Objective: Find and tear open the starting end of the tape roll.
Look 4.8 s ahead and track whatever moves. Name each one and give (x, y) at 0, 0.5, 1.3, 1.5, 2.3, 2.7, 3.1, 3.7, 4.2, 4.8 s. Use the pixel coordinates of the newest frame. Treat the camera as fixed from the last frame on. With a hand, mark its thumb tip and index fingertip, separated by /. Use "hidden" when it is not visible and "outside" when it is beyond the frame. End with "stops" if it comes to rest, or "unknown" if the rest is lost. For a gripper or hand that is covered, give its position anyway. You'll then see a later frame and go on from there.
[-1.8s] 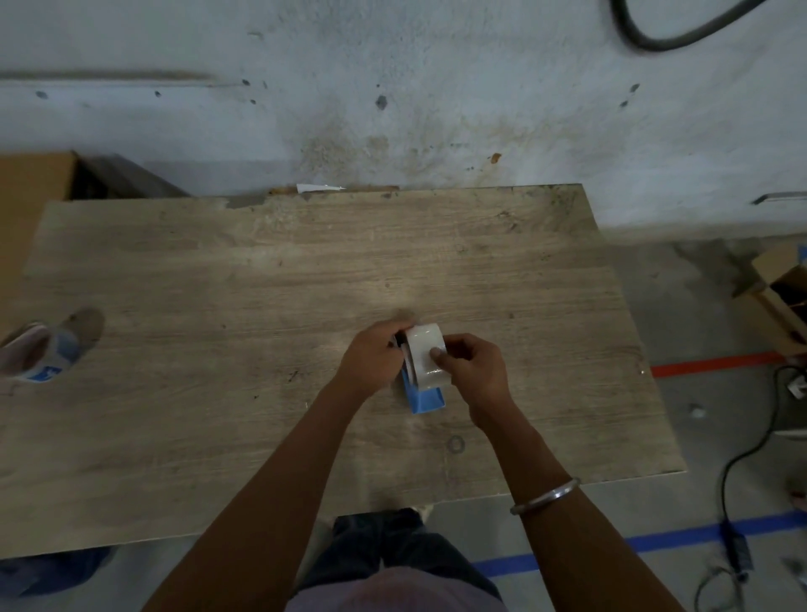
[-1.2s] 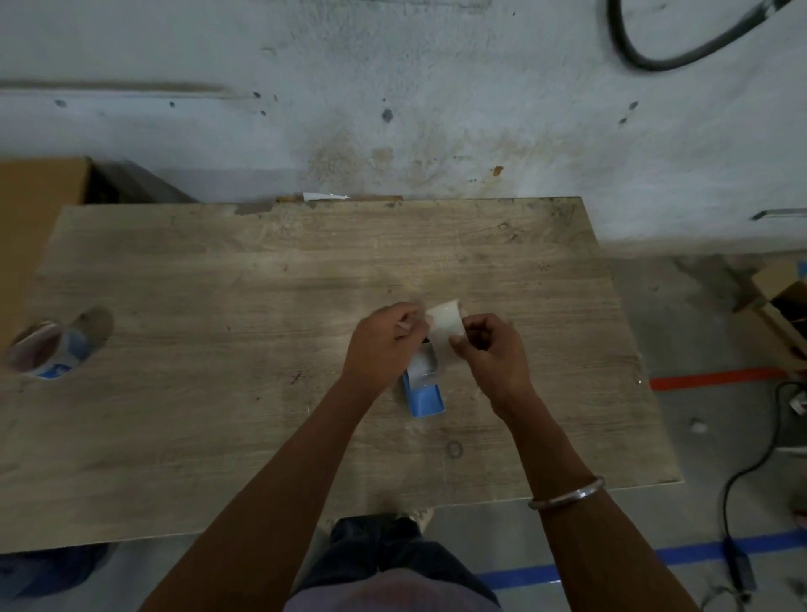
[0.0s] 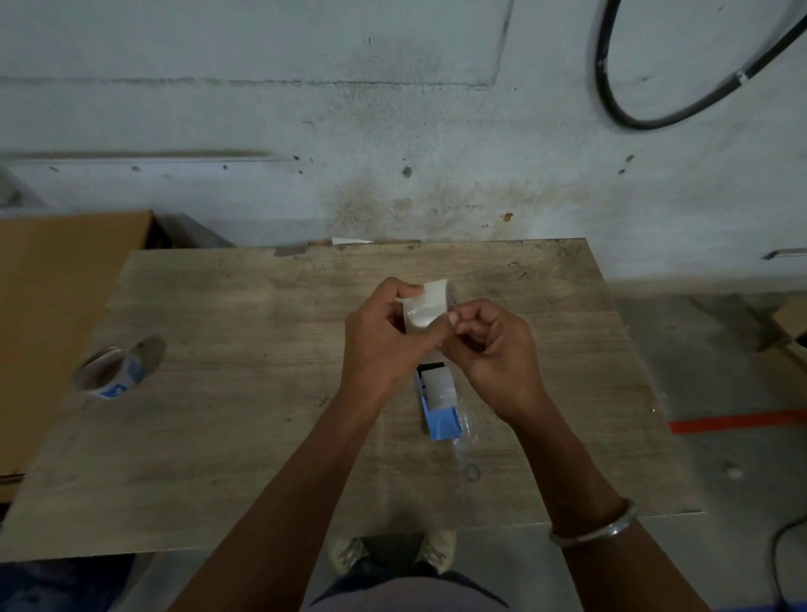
clear packing tape roll: (426, 308) (427, 313) (433, 333) (434, 336) (426, 321) (423, 322) (414, 320) (420, 348) (429, 363) (435, 363)
left hand: (451, 318)/(426, 298) (431, 315)/(421, 290) (418, 324)/(426, 315) (423, 327)/(428, 316) (409, 329)/(406, 328) (404, 329)/(404, 326) (415, 317)/(398, 296) (407, 331)/(400, 300) (417, 342)/(409, 359) (421, 344)/(418, 358)
right hand: (438, 338)/(446, 325) (435, 337)/(445, 324) (432, 348)/(437, 327) (430, 347)/(437, 330) (416, 345)/(423, 326) (416, 341)/(429, 326) (421, 338)/(429, 322) (425, 346)/(419, 329) (431, 344)/(414, 339) (434, 341)/(419, 338)

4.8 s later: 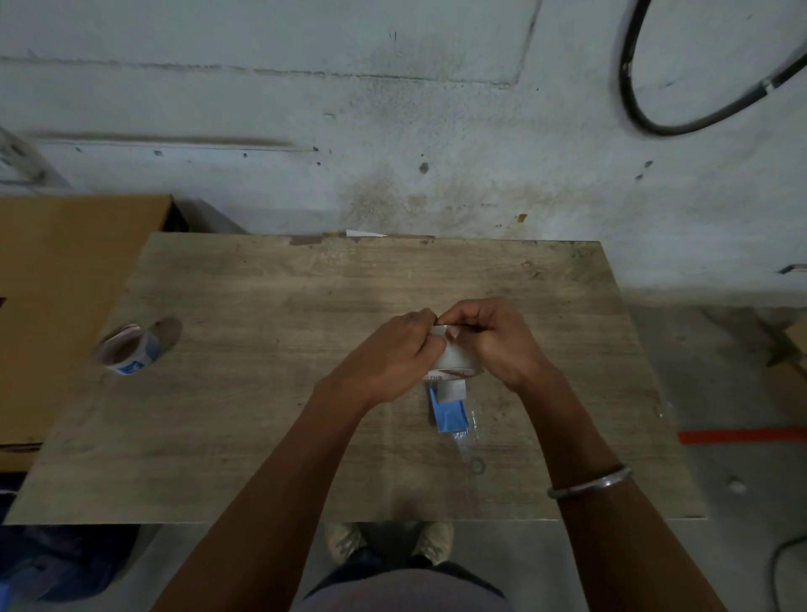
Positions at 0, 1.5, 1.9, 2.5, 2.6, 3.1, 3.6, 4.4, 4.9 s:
clear packing tape roll: (449, 352) (449, 363) (434, 360) (437, 360) (435, 362) (440, 359) (434, 361) (441, 317) (433, 318)
left hand: (436, 332)/(433, 346) (429, 350)/(444, 347) (443, 352)/(445, 304) (432, 352)/(452, 303) (432, 354)/(451, 306) (434, 347)/(446, 308) (426, 345)/(447, 306) (423, 317)/(420, 305) (418, 328)/(420, 321)
right hand: (449, 331)/(434, 328) (450, 335)/(434, 332) (439, 337)/(438, 342) (439, 342)/(430, 345) (439, 344)/(430, 346) (438, 339)/(429, 341) (433, 342)/(427, 347) (440, 321)/(435, 309) (431, 332)/(429, 317)

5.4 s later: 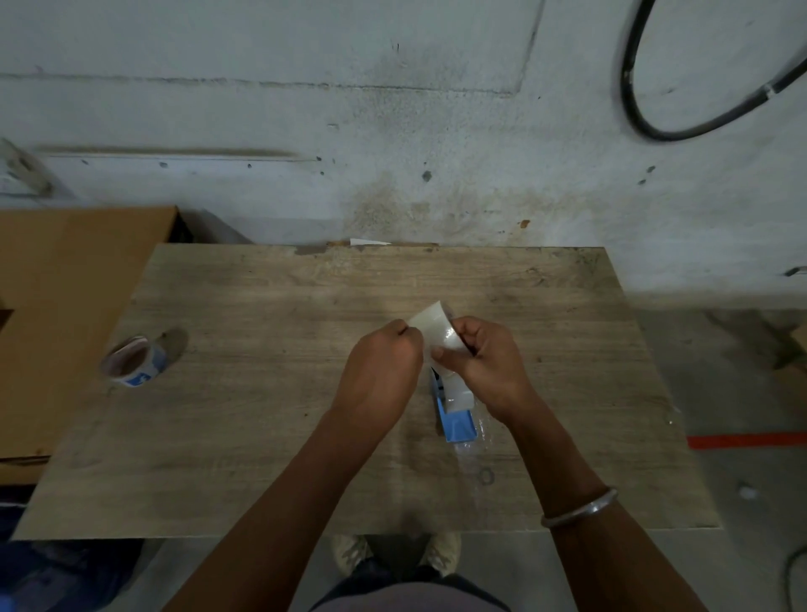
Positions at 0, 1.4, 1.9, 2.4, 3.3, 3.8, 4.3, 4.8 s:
clear packing tape roll: (438, 337) (423, 328) (410, 326) (407, 324) (407, 329) stops
left hand: (405, 360)/(408, 362) (408, 331)/(420, 339) (409, 340)/(423, 346) (417, 334)/(426, 350) (419, 341)/(430, 354) (426, 343)/(434, 361) (423, 341)/(434, 358) (424, 341)/(434, 354)
right hand: (434, 350)/(431, 333) (425, 324)/(431, 304) (430, 333)/(430, 327) (430, 330)/(424, 316) (427, 340)/(420, 329) (429, 344)/(423, 324) (427, 342)/(420, 327) (426, 343)/(422, 333)

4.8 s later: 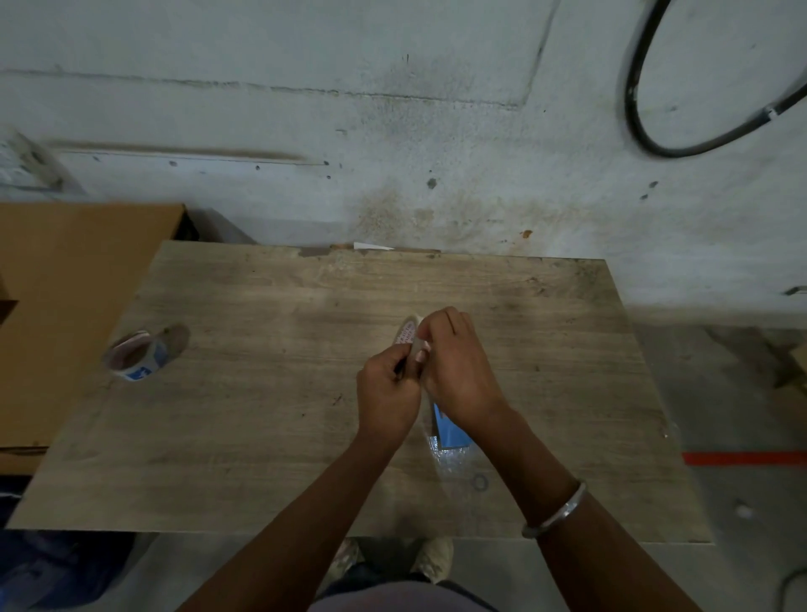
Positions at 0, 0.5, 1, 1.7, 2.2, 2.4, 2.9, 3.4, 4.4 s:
clear packing tape roll: (410, 337) (417, 361) (418, 338) (426, 341) (424, 336) (427, 331) (433, 365) (438, 360) (438, 347)
left hand: (423, 345)/(432, 358) (400, 326)/(408, 334) (411, 341)/(413, 330) (410, 340)/(409, 344) (388, 336)/(392, 336) (373, 320)/(380, 342) (433, 352)/(433, 329) (415, 335)/(439, 329) (395, 309)/(401, 330)
right hand: (425, 347)/(421, 337) (424, 355)/(428, 362) (427, 358)/(416, 344) (425, 365)/(416, 347) (431, 356)/(429, 330) (435, 351)/(436, 324) (439, 357)/(425, 346) (451, 345)/(431, 341) (454, 334)/(434, 330)

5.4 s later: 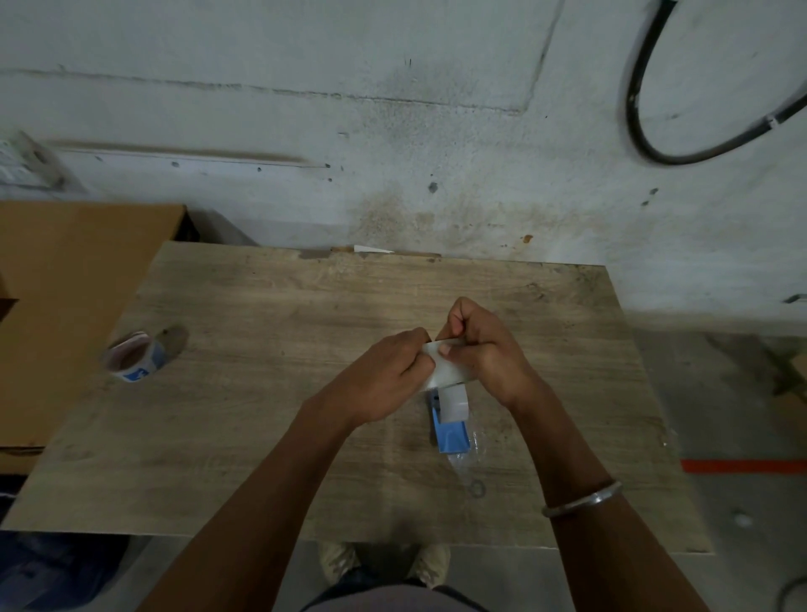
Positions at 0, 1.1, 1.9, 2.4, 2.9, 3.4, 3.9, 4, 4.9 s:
clear packing tape roll: (444, 365) (439, 372) (438, 377) (439, 375) (438, 376) (432, 376) (428, 379) (427, 380) (421, 382)
left hand: (430, 352)/(424, 368) (423, 362)/(419, 376) (424, 358)/(418, 379) (429, 367)/(421, 377) (422, 372)/(422, 377) (423, 378)/(423, 374) (415, 383)/(416, 378) (414, 383)/(416, 380) (408, 385)/(412, 381)
right hand: (442, 351)/(456, 337) (439, 354)/(456, 339) (434, 359)/(449, 342) (435, 355)/(450, 339) (436, 357)/(450, 339) (429, 354)/(442, 338) (424, 356)/(438, 338) stops

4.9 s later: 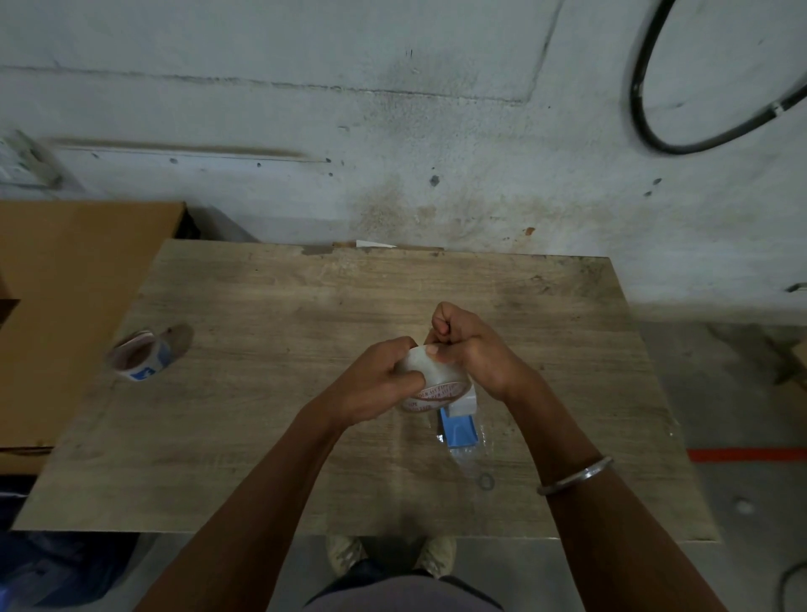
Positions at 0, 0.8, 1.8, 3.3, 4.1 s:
clear packing tape roll: (432, 377) (428, 331) (437, 358) (447, 386) (450, 385)
left hand: (420, 380)/(423, 376) (416, 336)/(415, 322) (407, 360)/(410, 365) (432, 374)/(426, 378) (434, 377)/(429, 378)
right hand: (429, 353)/(445, 337) (438, 340)/(438, 314) (445, 355)/(442, 336) (440, 366)/(444, 362) (441, 368)/(444, 366)

